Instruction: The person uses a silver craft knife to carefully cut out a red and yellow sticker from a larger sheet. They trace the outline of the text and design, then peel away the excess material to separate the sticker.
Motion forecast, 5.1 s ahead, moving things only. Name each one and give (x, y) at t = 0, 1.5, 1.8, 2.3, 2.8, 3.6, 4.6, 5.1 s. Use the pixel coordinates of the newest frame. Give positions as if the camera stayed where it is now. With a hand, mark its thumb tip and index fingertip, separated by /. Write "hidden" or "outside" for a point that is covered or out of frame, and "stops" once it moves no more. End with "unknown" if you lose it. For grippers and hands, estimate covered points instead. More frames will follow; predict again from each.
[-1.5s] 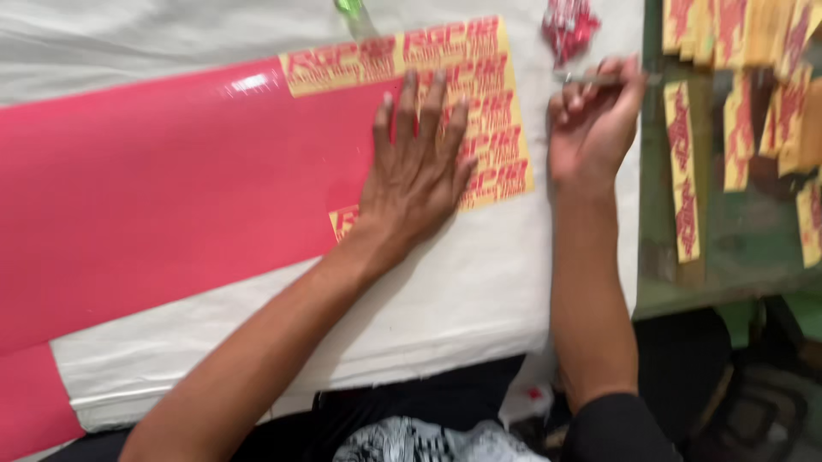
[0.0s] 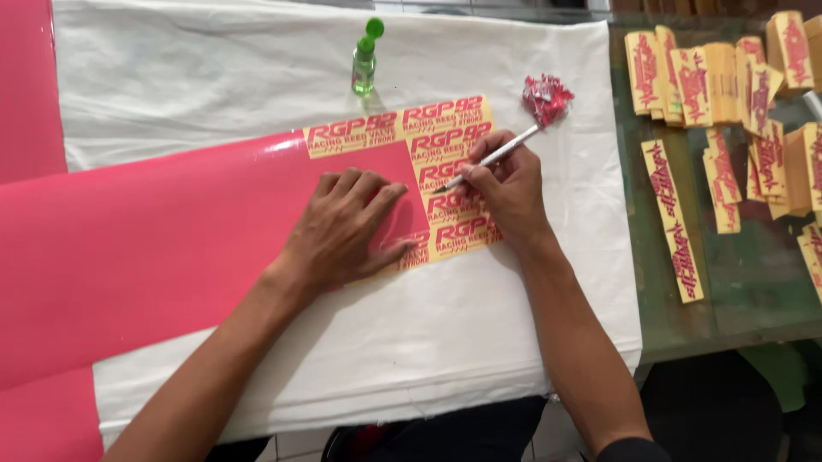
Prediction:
silver craft knife: (488, 159) (499, 161) (497, 162) (490, 156) (492, 150) (495, 157) (430, 154) (427, 162)
small green flip-cap bottle: (365, 68) (359, 60) (311, 50) (301, 53) (306, 65) stops
left hand: (407, 242)/(401, 191) (341, 40)/(329, 26) (284, 27)/(275, 20) (309, 50)/(293, 34) (377, 186)/(366, 146) (388, 257)/(354, 230) (478, 264)/(421, 211) (456, 268)/(417, 204)
right hand: (462, 166)/(471, 157) (470, 159)/(481, 158) (471, 157)/(484, 158) (472, 154)/(484, 154) (470, 150)/(486, 152) (472, 150)/(480, 158) (410, 171)/(412, 142) (416, 176)/(414, 147)

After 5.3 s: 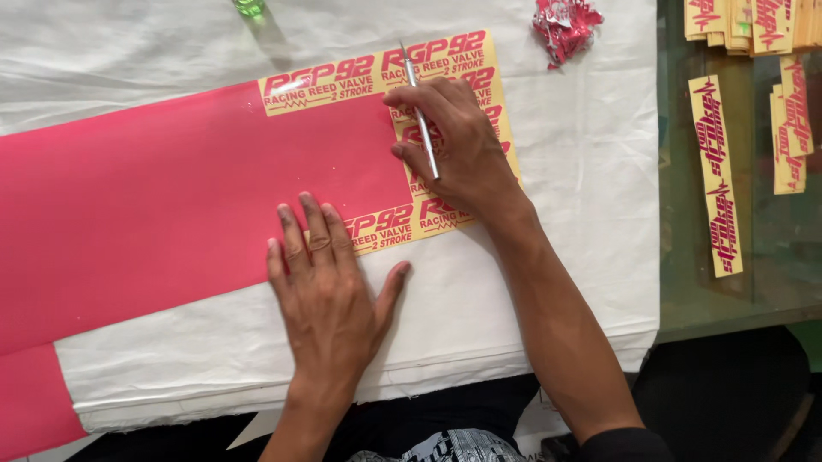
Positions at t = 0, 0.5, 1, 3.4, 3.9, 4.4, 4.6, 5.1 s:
silver craft knife: (419, 113) (420, 112) (421, 116) (503, 151) (503, 151) (503, 151) (503, 151) (544, 102)
left hand: (406, 261)/(327, 206) (415, 257)/(317, 197) (437, 262)/(364, 187) unknown

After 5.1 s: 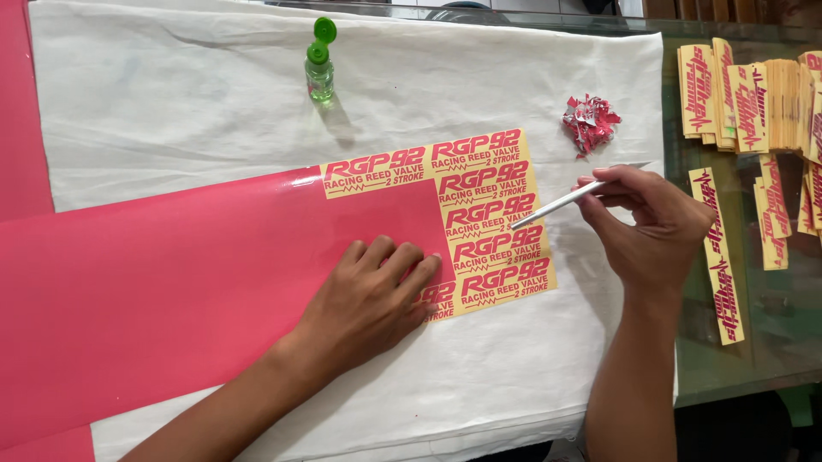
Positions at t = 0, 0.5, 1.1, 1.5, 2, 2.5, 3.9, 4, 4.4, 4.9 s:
silver craft knife: (578, 195) (517, 187) (502, 209) (498, 207) (494, 212) (503, 207) (503, 224) (503, 223) (504, 226) (495, 232)
scrap of excess red vinyl: hidden hidden hidden hidden hidden (440, 252) (431, 266) (430, 267) stops
left hand: (431, 298)/(426, 266) (426, 290)/(434, 271) (426, 288)/(438, 270) (425, 287)/(437, 270) (435, 293)/(444, 281) (454, 311)/(452, 265) (437, 317)/(429, 280) (435, 316)/(426, 279) (428, 306)/(420, 280) (428, 305)/(418, 284)
right hand: (574, 189)/(597, 173) (486, 201)/(485, 190) (464, 230)/(474, 222) (463, 229)/(471, 223) (458, 233)/(468, 225) (461, 228)/(478, 220) (469, 235)/(479, 230) (470, 234)/(480, 230) (469, 240)/(480, 235) (459, 246)/(473, 242)

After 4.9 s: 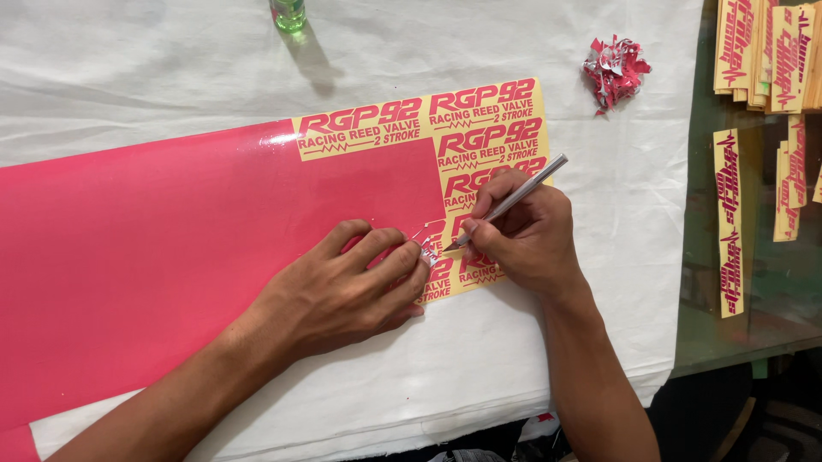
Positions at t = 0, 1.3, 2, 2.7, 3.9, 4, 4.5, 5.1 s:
scrap of excess red vinyl: (428, 253) (422, 252) (421, 252) (420, 253) (411, 253) stops
left hand: (426, 290)/(415, 266) (427, 295)/(405, 267) (424, 289)/(403, 268) (424, 289)/(402, 267) (427, 297)/(387, 279) stops
right hand: (463, 220)/(480, 216) (468, 208)/(490, 207) (467, 200)/(487, 202) (465, 201)/(485, 203) (458, 224)/(477, 224) stops

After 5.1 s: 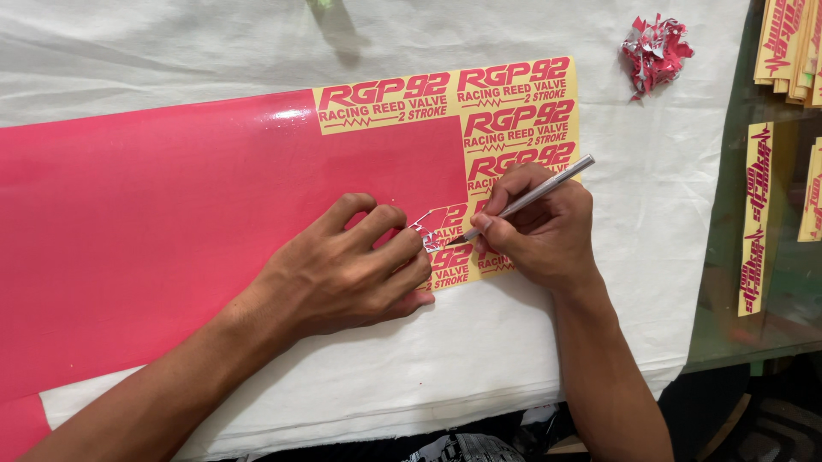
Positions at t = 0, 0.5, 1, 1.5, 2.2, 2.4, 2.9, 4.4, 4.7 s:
silver craft knife: (520, 203) (522, 203) (535, 185) (525, 186) (522, 184) (523, 187) (509, 189) (523, 201) (514, 210)
left hand: (443, 288)/(403, 261) (441, 289)/(402, 262) (437, 280)/(398, 262) (436, 277)/(398, 260) (431, 267)/(394, 257) (430, 266)/(393, 258) (432, 267)/(394, 258) stops
right hand: (474, 213)/(496, 214) (473, 214)/(496, 213) (489, 187)/(510, 191) (478, 190)/(501, 192) (476, 191)/(499, 192) (479, 192)/(500, 194) (465, 197)/(487, 194) (474, 210)/(498, 209) (467, 217)/(487, 216)

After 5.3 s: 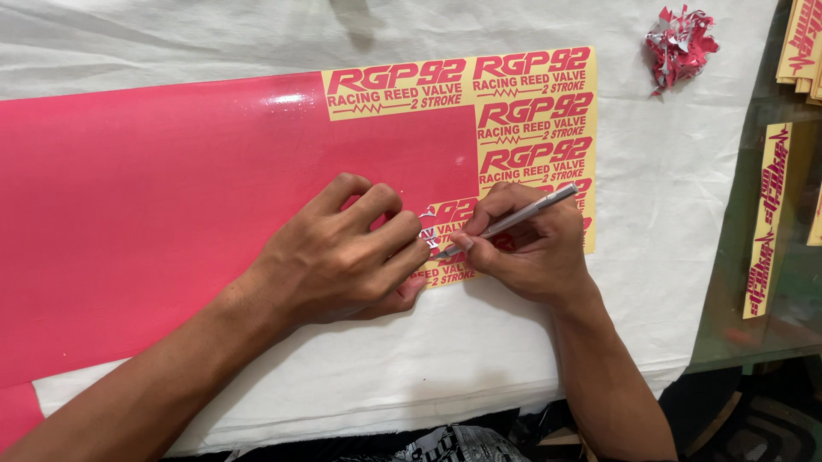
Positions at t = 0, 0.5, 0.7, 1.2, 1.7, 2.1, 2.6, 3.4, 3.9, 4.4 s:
silver craft knife: (505, 223) (503, 223) (504, 224) (504, 222) (504, 224) (517, 209) (520, 213) (533, 187) (544, 190) (520, 203)
left hand: (423, 257)/(398, 247) (423, 256)/(396, 247) (422, 257)/(396, 247) (422, 254)/(397, 247) (422, 255)/(397, 247) (422, 255)/(396, 248) (424, 255)/(396, 248) (438, 281)/(391, 248) (437, 288)/(391, 238) (440, 289)/(384, 241)
right hand: (453, 233)/(475, 233) (453, 235)/(474, 233) (453, 234)/(475, 232) (452, 234)/(474, 232) (453, 232)/(475, 233) (462, 218)/(486, 217) (475, 218)/(488, 218) (486, 187)/(512, 192) (497, 191)/(526, 192) (478, 203)/(501, 204)

